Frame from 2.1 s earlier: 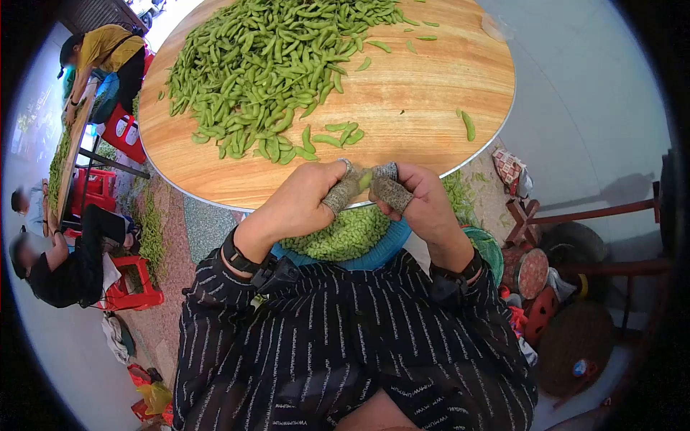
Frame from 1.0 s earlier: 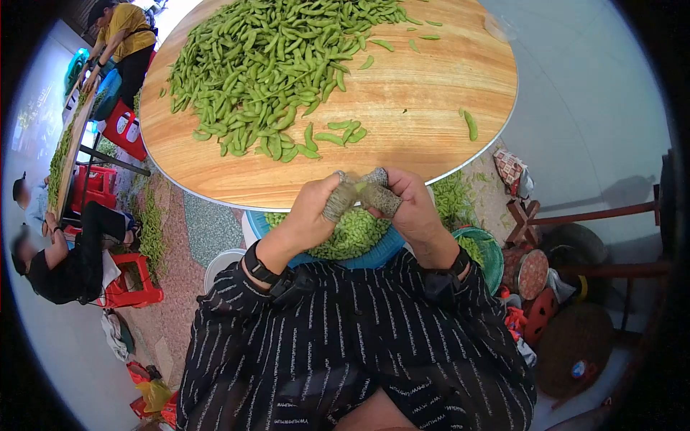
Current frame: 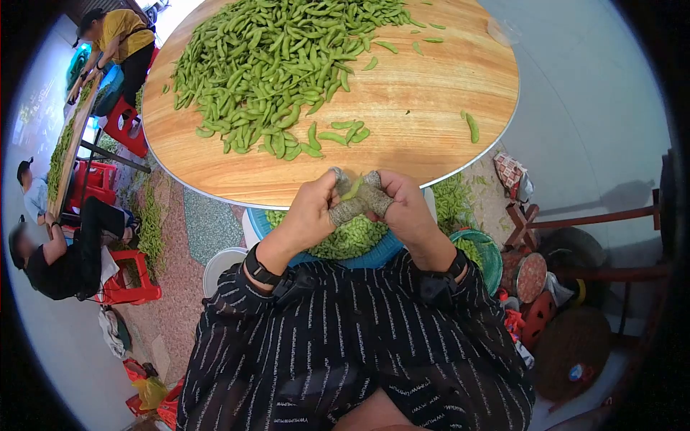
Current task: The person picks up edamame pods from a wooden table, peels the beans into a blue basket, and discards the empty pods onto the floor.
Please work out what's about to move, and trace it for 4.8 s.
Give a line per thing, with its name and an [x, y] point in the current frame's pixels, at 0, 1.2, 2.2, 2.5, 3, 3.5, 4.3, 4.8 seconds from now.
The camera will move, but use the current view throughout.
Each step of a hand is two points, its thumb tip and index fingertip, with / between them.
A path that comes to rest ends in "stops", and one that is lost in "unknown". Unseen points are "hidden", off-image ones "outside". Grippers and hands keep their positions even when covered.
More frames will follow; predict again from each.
green edamame pod: [332, 137] [332, 137] [354, 150] [353, 176] [356, 177] [357, 176] [347, 183] [343, 187]
left hand: [358, 198]/[345, 190] [341, 208]/[339, 202] [348, 160]/[340, 167] [346, 180]/[338, 186] [347, 187]/[344, 187] [350, 197]/[350, 182] [341, 191]/[339, 183] [337, 181]/[342, 180]
right hand: [363, 194]/[360, 196] [363, 216]/[356, 208] [395, 190]/[389, 184] [369, 191]/[363, 189] [360, 190]/[356, 185] [363, 186]/[357, 184] [363, 204]/[353, 194] [359, 207]/[357, 195]

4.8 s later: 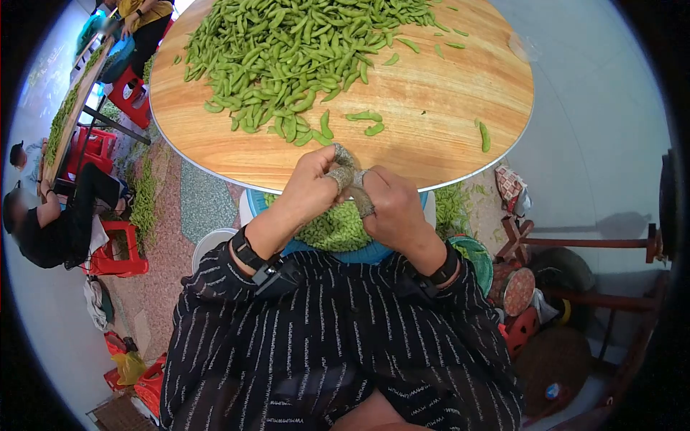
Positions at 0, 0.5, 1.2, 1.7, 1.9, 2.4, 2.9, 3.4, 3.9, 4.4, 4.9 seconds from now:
green edamame pod: [355, 179] [366, 171] [367, 182] [371, 179] [371, 179] [370, 174] [367, 187] [367, 185] [363, 190] [362, 184] hidden
left hand: [349, 172]/[355, 172] [341, 176]/[346, 172] [358, 192]/[359, 195] [361, 190]/[359, 193] [357, 191]/[355, 194] [359, 188]/[353, 180] [350, 186]/[354, 188] [351, 182]/[353, 198] [345, 194]/[352, 207] [351, 212]/[356, 204] [350, 250]/[368, 232]
right hand: [368, 202]/[368, 189] [377, 180]/[374, 180] [380, 185]/[365, 176] [374, 192]/[365, 176] [373, 194]/[364, 179] [366, 187]/[360, 175] [366, 197]/[363, 182] [371, 206]/[364, 188] [368, 206]/[365, 197] [362, 203]/[357, 197] [459, 234]/[464, 221]

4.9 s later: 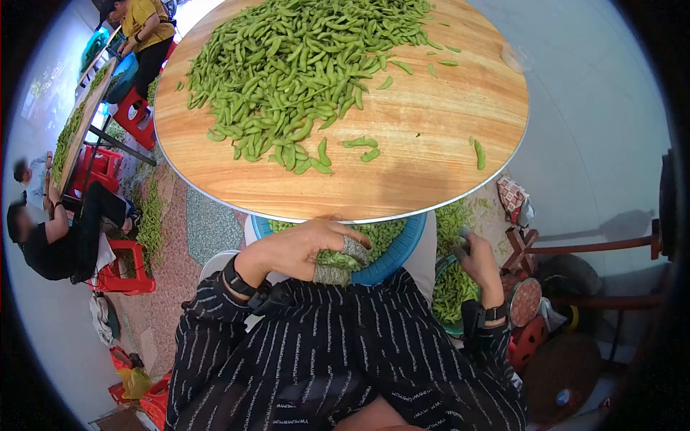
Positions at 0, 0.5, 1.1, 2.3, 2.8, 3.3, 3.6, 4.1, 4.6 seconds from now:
green edamame pod: hidden hidden [361, 134] [362, 195] [364, 193] [369, 198] [362, 201] [353, 208] [356, 215]
left hand: [347, 273]/[364, 256] [368, 102]/[354, 97] [356, 151]/[356, 156] [344, 217]/[350, 207] [347, 224]/[350, 208] [363, 222]/[361, 211] [334, 187]/[359, 212] [368, 219]/[362, 204] [336, 220]/[348, 219]
right hand: [458, 251]/[463, 238] [456, 277]/[459, 277] [418, 202]/[410, 195] [372, 209]/[366, 213] [369, 209]/[363, 205] [374, 213]/[364, 208] [367, 215]/[360, 207] [374, 220]/[364, 216] [369, 222]/[364, 226]

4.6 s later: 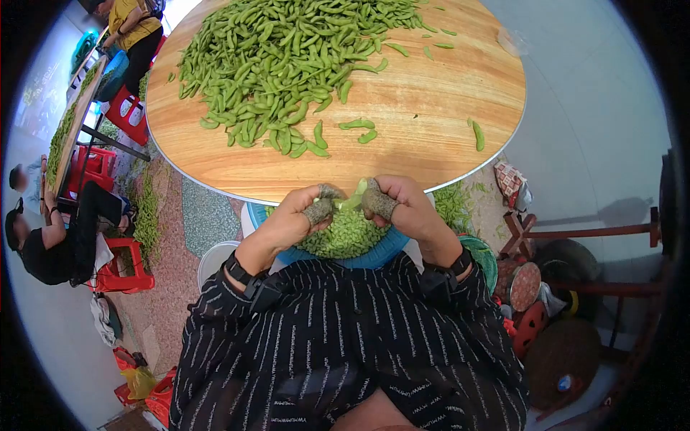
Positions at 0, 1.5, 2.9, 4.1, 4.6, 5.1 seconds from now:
green edamame pod: [355, 197] [342, 188] [386, 244] hidden hidden hidden
green edamame pod: hidden hidden hidden [358, 104] [361, 154] [366, 171]
left hand: [334, 203]/[347, 202] [343, 197]/[337, 179] [323, 249]/[336, 238] [342, 98]/[338, 88] [339, 181]/[341, 160] [340, 200]/[341, 182]
right hand: [369, 204]/[364, 208] [362, 207]/[361, 199] [398, 238]/[399, 234] [425, 206]/[418, 193] [392, 170]/[376, 156] [384, 193]/[373, 184]

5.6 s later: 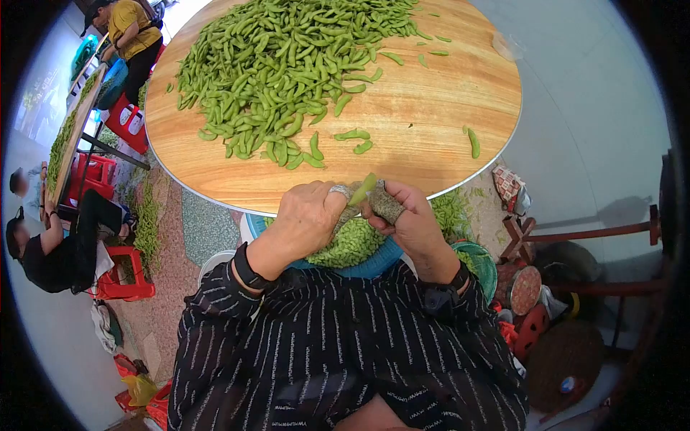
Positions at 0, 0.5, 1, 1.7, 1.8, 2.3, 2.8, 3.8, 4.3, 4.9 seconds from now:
green edamame pod: [362, 190] [364, 192] [352, 194] [351, 192] [350, 192] [340, 196] [335, 197] [336, 209] [340, 203] [324, 197]
left hand: [332, 216]/[344, 191] [333, 214]/[342, 197] [330, 192]/[353, 201] [344, 200]/[344, 211] [347, 201]/[346, 207] [336, 198]/[348, 197] [334, 198]/[347, 193] [330, 222]/[342, 211] [337, 211]/[341, 204] [325, 198]/[329, 190]
right hand: [375, 203]/[364, 203] [373, 203]/[362, 201] [368, 204]/[357, 201] [362, 213]/[356, 207] [362, 215]/[361, 206] [363, 224]/[360, 209] [362, 221]/[357, 210] [362, 227]/[359, 215] [367, 219]/[361, 209] [354, 214]/[345, 203]

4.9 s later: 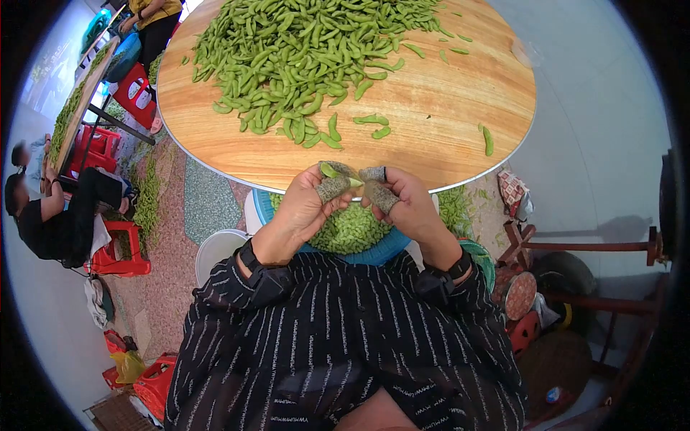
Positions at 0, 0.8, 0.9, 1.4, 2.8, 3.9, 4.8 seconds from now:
green edamame pod: [342, 177] [346, 180] [345, 181] [345, 180] [350, 177] [356, 164] [352, 165]
left hand: [343, 178]/[347, 170] [349, 182]/[351, 173] [348, 183]/[350, 174] [355, 186]/[352, 168] [360, 189]/[360, 168] [354, 165]/[350, 156] [352, 180]/[348, 154]
right hand: [370, 196]/[363, 185] [381, 204]/[368, 186] [378, 203]/[367, 190] [378, 200]/[374, 186] [377, 202]/[375, 191] [373, 185]/[368, 169] [375, 194]/[371, 176]

